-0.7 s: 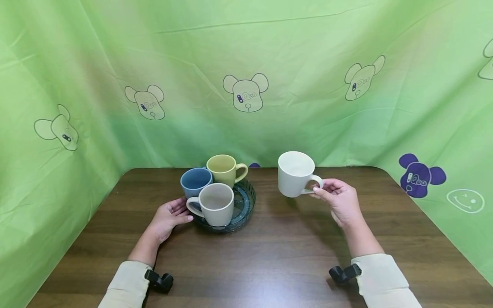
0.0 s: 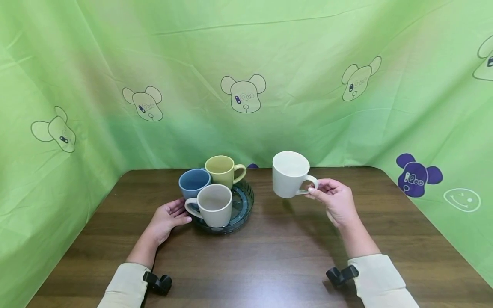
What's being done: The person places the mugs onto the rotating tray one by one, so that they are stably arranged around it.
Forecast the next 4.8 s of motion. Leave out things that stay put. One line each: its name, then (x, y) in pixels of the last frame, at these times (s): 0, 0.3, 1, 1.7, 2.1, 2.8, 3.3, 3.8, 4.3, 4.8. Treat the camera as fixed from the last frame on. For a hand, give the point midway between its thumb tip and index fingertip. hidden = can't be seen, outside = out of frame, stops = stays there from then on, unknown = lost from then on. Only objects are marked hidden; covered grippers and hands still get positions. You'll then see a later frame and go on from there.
white mug: (290, 174) (288, 175) (282, 177) (273, 180) (270, 182) (264, 183) (255, 183) (248, 182) (242, 184) (241, 185)
right hand: (324, 187) (322, 188) (316, 190) (308, 192) (305, 194) (298, 197) (288, 196) (280, 194) (274, 194) (269, 201)

